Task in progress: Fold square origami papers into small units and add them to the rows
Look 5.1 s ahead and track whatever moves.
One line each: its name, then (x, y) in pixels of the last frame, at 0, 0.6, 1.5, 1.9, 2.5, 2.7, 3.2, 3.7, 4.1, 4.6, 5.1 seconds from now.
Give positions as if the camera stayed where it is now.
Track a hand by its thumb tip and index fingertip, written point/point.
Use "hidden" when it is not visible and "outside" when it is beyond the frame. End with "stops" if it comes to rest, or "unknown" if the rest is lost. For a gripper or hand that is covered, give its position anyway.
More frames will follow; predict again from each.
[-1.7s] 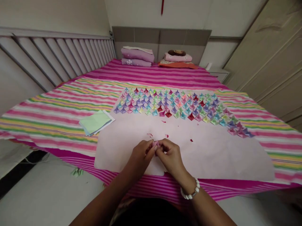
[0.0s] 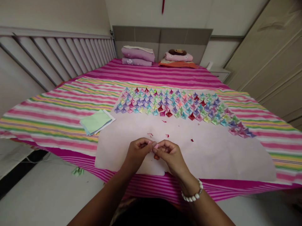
left hand: (157, 143)/(155, 146) (154, 140)/(151, 150) (153, 147)/(151, 143) (154, 148)/(152, 144) (156, 149)/(154, 150) (156, 150)/(153, 149) (154, 151)/(154, 150) (156, 151)/(152, 151) (158, 152)/(149, 146) (154, 147)/(151, 153) (154, 144)/(152, 151)
right hand: (153, 149)/(156, 149) (150, 151)/(152, 157) (153, 147)/(154, 152) (156, 150)/(159, 143) (154, 150)/(156, 148) (155, 150)/(158, 149) (157, 151)/(160, 150) (159, 149)/(156, 141) (154, 149)/(155, 149) (154, 147)/(156, 150) (155, 144)/(155, 148)

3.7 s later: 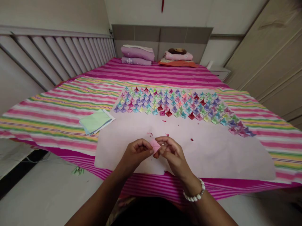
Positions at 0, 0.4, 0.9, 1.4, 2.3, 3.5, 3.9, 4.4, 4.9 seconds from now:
left hand: (156, 150)/(152, 150) (158, 151)/(149, 146) (153, 146)/(151, 153) (154, 144)/(152, 150) (155, 149)/(151, 155) (155, 146)/(153, 147) (154, 146)/(154, 145) (156, 147)/(153, 147) (157, 150)/(154, 148)
right hand: (159, 149)/(156, 140) (154, 148)/(155, 149) (154, 146)/(156, 149) (155, 144)/(155, 147) (160, 147)/(156, 138) (156, 148)/(157, 145) (158, 146)/(159, 145) (158, 149)/(158, 151) (156, 148)/(156, 148)

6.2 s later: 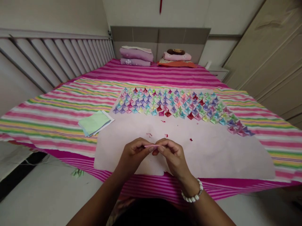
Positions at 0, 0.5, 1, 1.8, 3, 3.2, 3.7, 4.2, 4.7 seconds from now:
small pink origami paper: (153, 147) (152, 147) (153, 146) (153, 143) (156, 125) stops
left hand: (155, 148)/(155, 148) (156, 149)/(156, 148) (154, 147)/(155, 149) (151, 138)/(152, 147) (155, 127)/(157, 129) (155, 127)/(156, 129) (151, 127)/(151, 128) (149, 130)/(153, 128) (153, 129)/(153, 128)
right hand: (158, 147)/(156, 148) (159, 144)/(157, 147) (156, 145)/(157, 146) (157, 140)/(156, 141) (157, 128)/(156, 129) (156, 127)/(155, 129) (159, 130)/(157, 129) stops

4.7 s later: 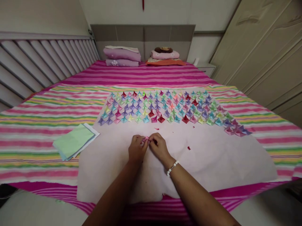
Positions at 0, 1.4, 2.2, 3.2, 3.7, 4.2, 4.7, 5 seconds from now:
small pink origami paper: (147, 139) (146, 139) (150, 135) (220, 128) stops
left hand: (146, 140)/(146, 138) (144, 140)/(147, 137) (147, 140)/(147, 134) (144, 139)/(146, 137) (138, 138)/(140, 135) (88, 139)/(83, 134) stops
right hand: (152, 142)/(149, 141) (152, 144)/(147, 143) (156, 140)/(152, 141) (223, 130)/(221, 131) (169, 141)/(167, 139) (149, 150)/(147, 149) stops

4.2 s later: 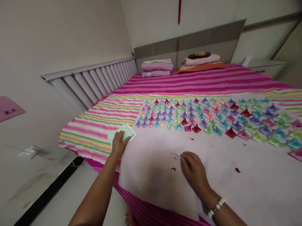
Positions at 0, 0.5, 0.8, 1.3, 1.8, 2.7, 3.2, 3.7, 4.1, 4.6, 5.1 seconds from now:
light green paper sheet: (120, 134) (120, 134) (120, 134) (119, 134) (119, 134) (119, 134) (119, 134) (118, 133) (107, 130) (162, 153) (181, 169)
left hand: (128, 137)/(125, 132) (128, 138)/(124, 133) (128, 138)/(124, 133) (130, 136)/(124, 133) (129, 135)/(124, 133) (128, 134)/(124, 133) (129, 135)/(124, 133) (123, 134)/(125, 133) (101, 128)/(106, 128) (157, 144)/(162, 145) (183, 171)/(176, 154)
right hand: (182, 159)/(180, 157) (182, 159)/(180, 158) (183, 159)/(181, 158) (183, 159)/(181, 158) (183, 159)/(181, 159) (183, 159)/(181, 158) (183, 159)/(181, 159) (183, 158)/(181, 158) (183, 159)/(181, 158) (170, 164)/(174, 148) (187, 165)/(186, 163)

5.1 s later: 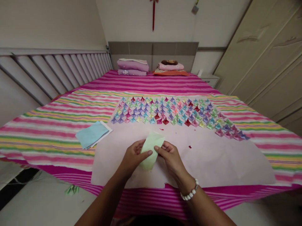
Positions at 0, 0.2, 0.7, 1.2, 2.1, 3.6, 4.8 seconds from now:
light green paper sheet: (151, 151) (151, 159) (146, 142) (145, 146) (151, 151) (150, 158) (151, 159)
left hand: (153, 151)/(149, 141) (153, 158)/(152, 156) (149, 145)/(153, 144) (149, 149)/(151, 146) (151, 152)/(146, 151) (148, 154)/(147, 153) (149, 154)/(149, 153)
right hand: (155, 146)/(155, 145) (157, 148)/(159, 148) (157, 146)/(158, 147) (157, 156)/(151, 155) (152, 153)/(154, 155) (157, 147)/(154, 142) (156, 148)/(154, 147)

